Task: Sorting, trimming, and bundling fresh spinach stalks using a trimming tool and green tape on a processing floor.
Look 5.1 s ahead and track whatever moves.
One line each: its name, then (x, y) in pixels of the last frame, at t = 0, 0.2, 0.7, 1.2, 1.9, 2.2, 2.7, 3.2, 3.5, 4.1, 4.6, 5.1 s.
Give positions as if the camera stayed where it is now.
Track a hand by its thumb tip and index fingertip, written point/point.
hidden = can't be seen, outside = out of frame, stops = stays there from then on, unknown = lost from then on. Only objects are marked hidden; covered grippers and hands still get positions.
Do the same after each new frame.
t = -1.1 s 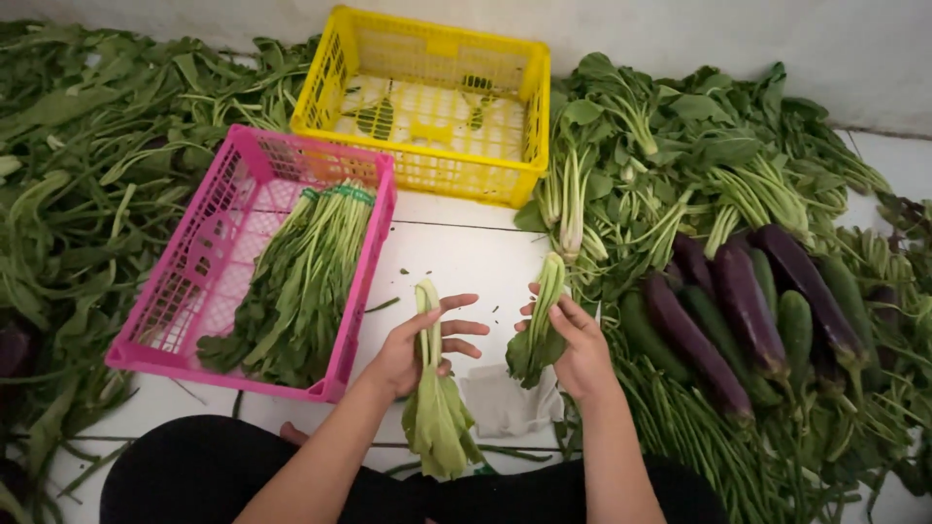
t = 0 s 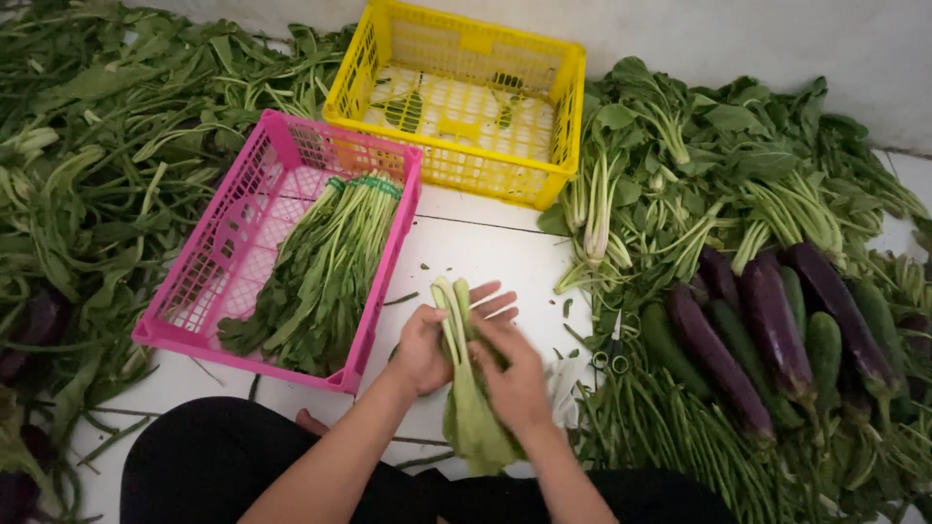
pale green leafy spinach stalk: (467, 387) (464, 384) (455, 342) (454, 367) (454, 369) (455, 370) (458, 371) (464, 365) (463, 366) (466, 376) (439, 350) (438, 355)
small dark green spinach stalk: (469, 327) (463, 323) (460, 318) (482, 357) (482, 361) (484, 361) (487, 362) (480, 345) (480, 342) (490, 336) (550, 318) (552, 330)
left hand: (443, 309)/(496, 279) (445, 320)/(492, 292) (435, 283)/(430, 259) (427, 306)/(444, 280) (436, 305)/(455, 283) (440, 306)/(460, 285) (442, 306)/(461, 287) (411, 269)/(469, 269) (415, 272)/(463, 271) (431, 272)/(472, 263) (373, 252)/(414, 248) (386, 256)/(426, 255)
right hand: (471, 347)/(469, 316) (473, 347)/(461, 314) (556, 314)/(550, 298) (549, 313)/(542, 302) (543, 315)/(536, 305) (543, 315)/(533, 307) (540, 316)/(532, 306) (538, 316)/(529, 306) (536, 317)/(527, 307) (477, 347)/(485, 320) (556, 309)/(554, 298) (560, 304)/(563, 298)

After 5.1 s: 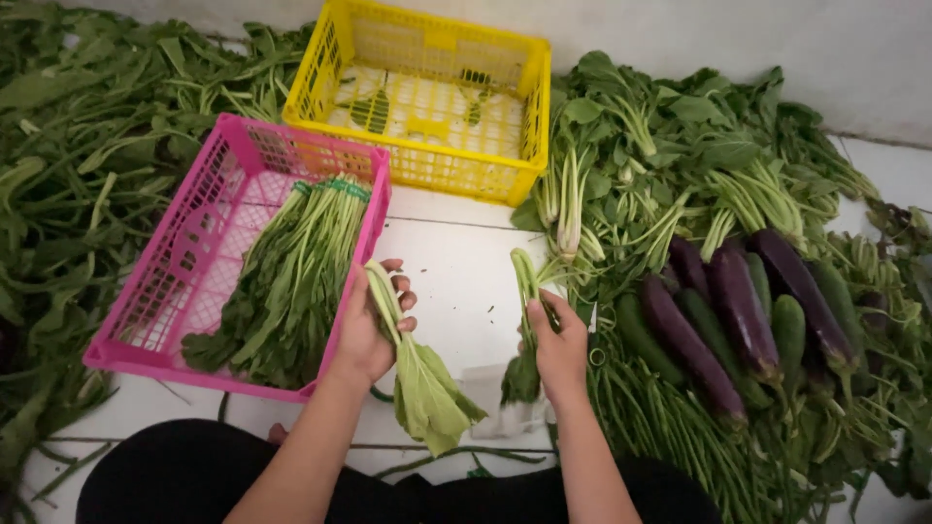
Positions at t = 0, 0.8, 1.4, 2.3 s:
pale green leafy spinach stalk: (412, 361) (414, 370) (429, 355) (469, 336)
small dark green spinach stalk: (526, 329) (491, 314) (490, 322) hidden
left hand: (354, 263)/(395, 260) (368, 268)/(408, 267) (380, 272)/(417, 263) (382, 280)/(415, 270)
right hand: (533, 303)/(536, 296) (482, 333)/(497, 295) (418, 363)/(434, 302) (473, 338)/(484, 304)

